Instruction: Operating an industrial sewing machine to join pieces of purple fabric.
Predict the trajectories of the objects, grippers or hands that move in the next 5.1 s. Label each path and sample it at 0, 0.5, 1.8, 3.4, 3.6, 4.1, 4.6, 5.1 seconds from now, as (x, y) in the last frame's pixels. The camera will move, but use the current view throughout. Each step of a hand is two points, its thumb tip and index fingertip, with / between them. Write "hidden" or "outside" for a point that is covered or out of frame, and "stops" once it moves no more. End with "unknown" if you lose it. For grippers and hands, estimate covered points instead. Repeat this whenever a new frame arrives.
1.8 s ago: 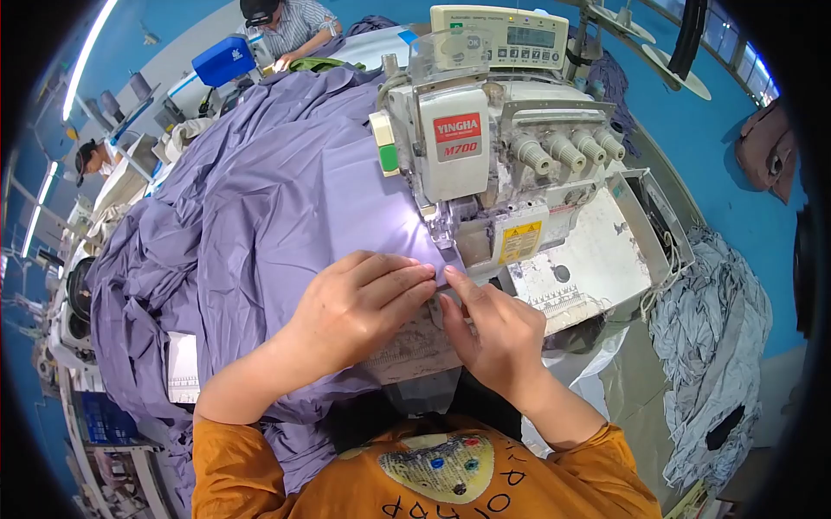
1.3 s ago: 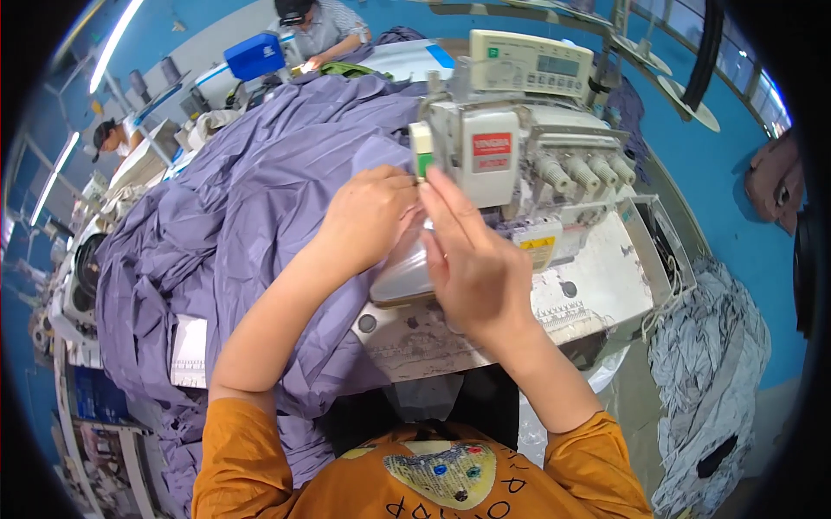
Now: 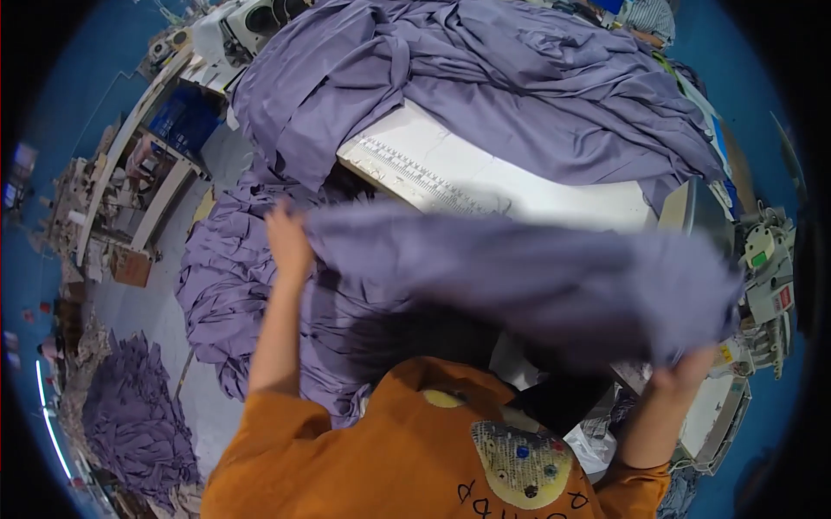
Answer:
purple fabric piece: (506, 272) (571, 69) hidden hidden hidden hidden hidden hidden
purple fabric piece: hidden hidden (244, 264) (572, 386) (527, 388) (537, 388) (556, 388) (618, 303)
left hand: (298, 222)/(298, 211) outside (145, 252)/(164, 210) (549, 353)/(585, 352) (532, 378)/(552, 374) (535, 371)/(562, 339) (492, 277)/(442, 289) (549, 62)/(533, 61)
right hand: (707, 306)/(695, 268) (662, 126)/(672, 98) (453, 283)/(466, 244) (555, 456)/(567, 448) (567, 407)/(578, 386) (548, 392)/(550, 377) (609, 444)/(629, 428) (614, 447)/(621, 424)

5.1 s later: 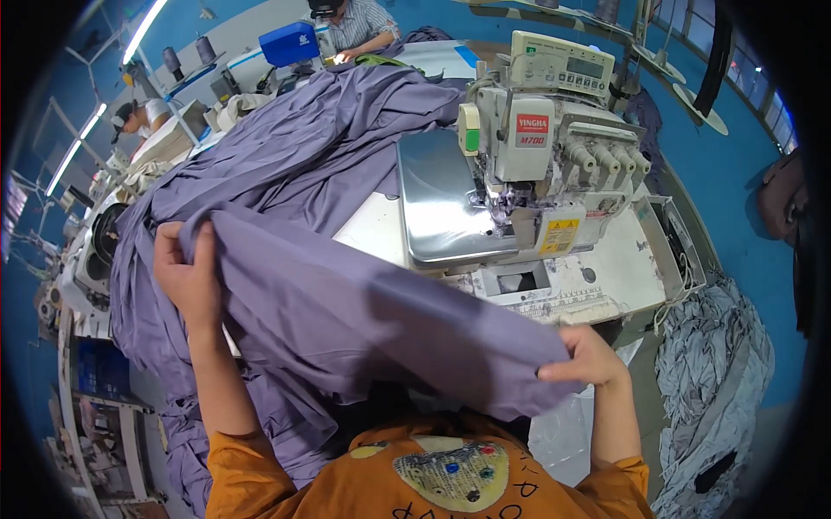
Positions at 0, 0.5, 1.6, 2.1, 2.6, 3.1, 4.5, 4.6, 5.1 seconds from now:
purple fabric piece: (370, 318) (367, 307) (420, 294) (418, 283) (418, 269) (403, 259) (377, 216) (381, 209) (385, 199)
left hand: (205, 222)/(197, 232) (452, 251)/(454, 198) (433, 277)/(437, 246) (360, 326)/(355, 328) (336, 254)/(337, 252) (323, 181)/(323, 177) (488, 295)/(500, 253) (486, 301)/(503, 278) (467, 291)/(486, 270)
right hand: (542, 388)/(534, 365) (483, 260)/(499, 206) (494, 280)/(487, 289) (496, 273)/(489, 292) (497, 272)/(493, 295) (498, 273)/(490, 292) (506, 271)/(488, 285) (507, 270)/(489, 285) (501, 290)/(503, 267)

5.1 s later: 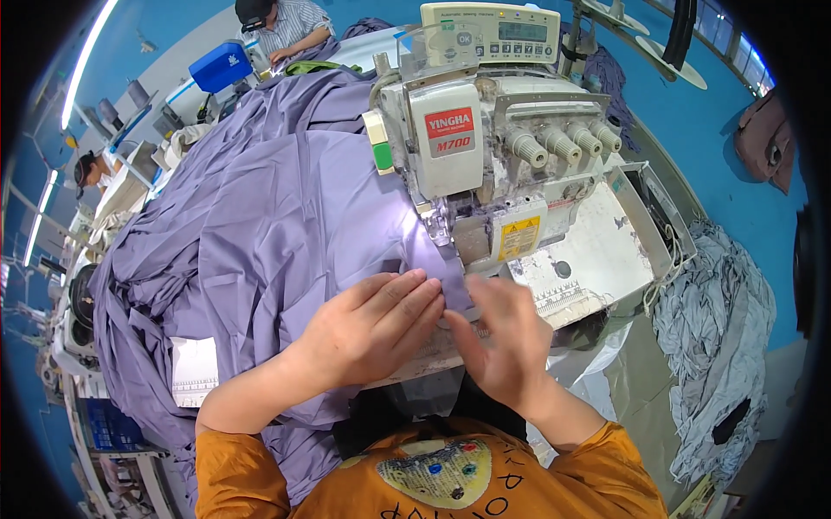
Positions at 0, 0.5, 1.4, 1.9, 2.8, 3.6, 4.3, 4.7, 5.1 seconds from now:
purple fabric piece: (305, 240) (292, 228) (286, 305) (310, 441) (207, 215) hidden hidden hidden hidden
purple fabric piece: hidden hidden hidden hidden hidden hidden (232, 440) (207, 479) (220, 499)
left hand: (415, 325)/(432, 298) (396, 272)/(418, 247) (273, 282)/(260, 261) (319, 428)/(266, 411) (60, 295)/(50, 285) (267, 479)/(255, 475) (223, 439)/(223, 440) (193, 470)/(193, 467) outside
right hand: (456, 314)/(453, 290) (455, 279)/(454, 262) (374, 381)/(336, 331) (336, 486)/(312, 480) unknown

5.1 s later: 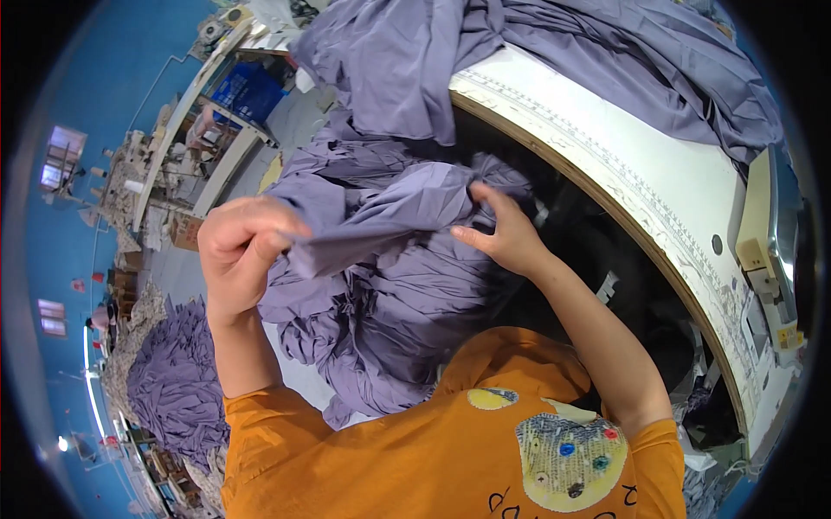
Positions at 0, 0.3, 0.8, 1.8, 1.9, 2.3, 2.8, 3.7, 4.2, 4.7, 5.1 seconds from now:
purple fabric piece: (383, 218) (323, 179) (510, 77) (736, 234) (741, 254) (742, 260) (750, 271) (724, 274) (752, 252) (763, 223) (772, 199)
left hand: (283, 226)/(294, 229) (219, 118)/(242, 110) unknown
right hand: (467, 227)/(481, 199) (442, 213)/(451, 201) (703, 140)/(706, 114) (778, 310)/(779, 294) (777, 311)/(777, 297) (776, 312)/(770, 314) (772, 331)/(769, 320) (772, 314)/(753, 320) stops

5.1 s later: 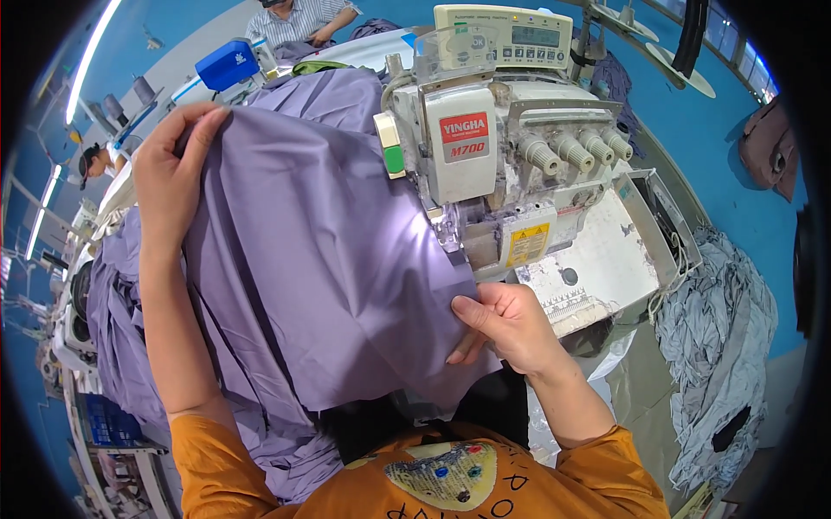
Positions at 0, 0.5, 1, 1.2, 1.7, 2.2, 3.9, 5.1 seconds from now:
purple fabric piece: (318, 266) (296, 244) (299, 258) (300, 256) (290, 244) (278, 268) (196, 282) hidden
left hand: (216, 114)/(214, 112) (196, 64)/(190, 60) (431, 327)/(444, 296) (421, 334)/(440, 308) (409, 289)/(429, 263) (371, 211)/(371, 194) (137, 398)/(140, 393) (109, 482)/(106, 467)
right hand: (459, 301)/(453, 321) (459, 299)/(447, 316) (466, 295)/(446, 314) (468, 306)/(466, 292) (463, 290)/(459, 266) (408, 247)/(396, 215) (257, 254)/(252, 228) (228, 459)/(206, 431)

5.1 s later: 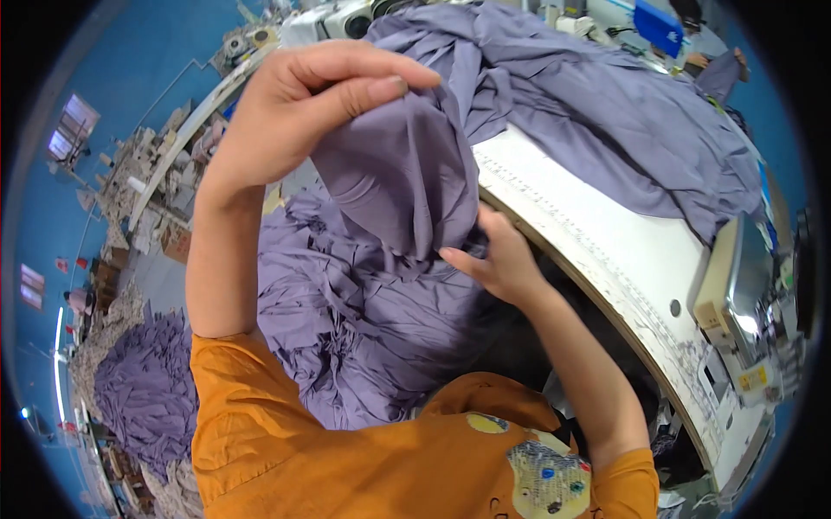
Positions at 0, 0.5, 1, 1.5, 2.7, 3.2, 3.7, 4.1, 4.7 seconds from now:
purple fabric piece: (403, 175) (733, 285) (654, 291) (664, 326) (696, 339) (696, 341) (706, 320) (727, 297) (738, 258)
right hand: (458, 253)/(471, 211) (770, 390)/(779, 377) unknown

